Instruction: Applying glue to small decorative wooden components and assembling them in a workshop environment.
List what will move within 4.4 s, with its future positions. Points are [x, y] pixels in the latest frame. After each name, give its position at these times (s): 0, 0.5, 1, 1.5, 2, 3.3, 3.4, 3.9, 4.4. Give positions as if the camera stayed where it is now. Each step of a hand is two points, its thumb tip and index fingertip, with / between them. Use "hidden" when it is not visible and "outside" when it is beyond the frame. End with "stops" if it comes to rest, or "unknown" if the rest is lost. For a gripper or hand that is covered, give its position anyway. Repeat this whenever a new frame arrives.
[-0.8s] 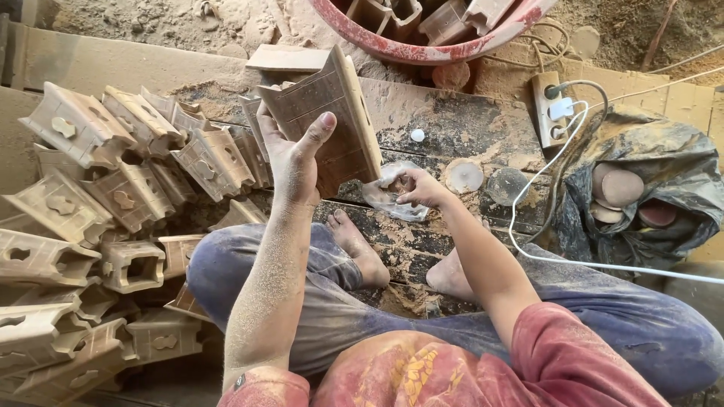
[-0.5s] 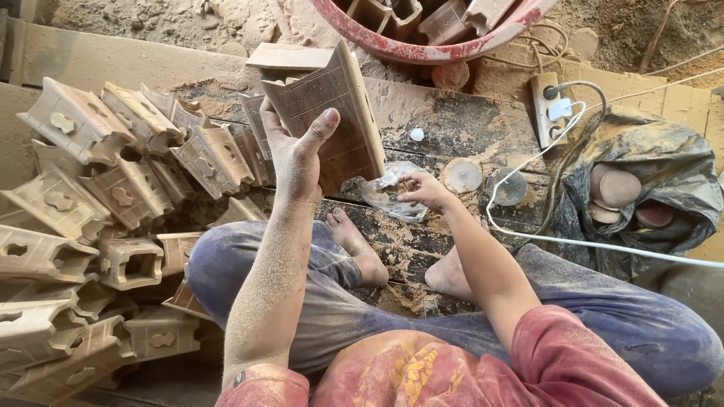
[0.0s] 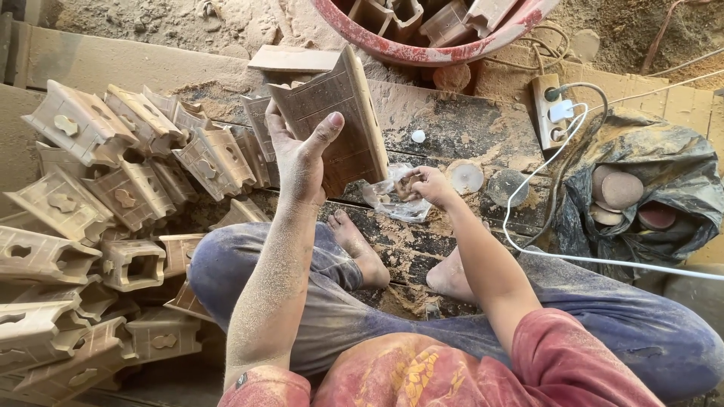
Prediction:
hollow tapered wooden holder: [334, 127] [341, 126] [371, 131] [383, 129] [377, 141] stops
small decorative wooden inlay: [407, 183] [436, 112] [421, 120] [380, 143] [374, 151] [383, 150] stops
left hand: [343, 108]/[292, 85] [324, 104]/[295, 84] [324, 112]/[313, 82] [384, 149]/[324, 80] [368, 148]/[325, 84] [383, 157]/[328, 86] stops
right hand: [413, 191]/[405, 177] [435, 123]/[441, 100] [417, 129]/[426, 116] [385, 155]/[398, 147] [388, 173]/[390, 156] [396, 153]/[408, 142] [393, 153]/[400, 142] stops

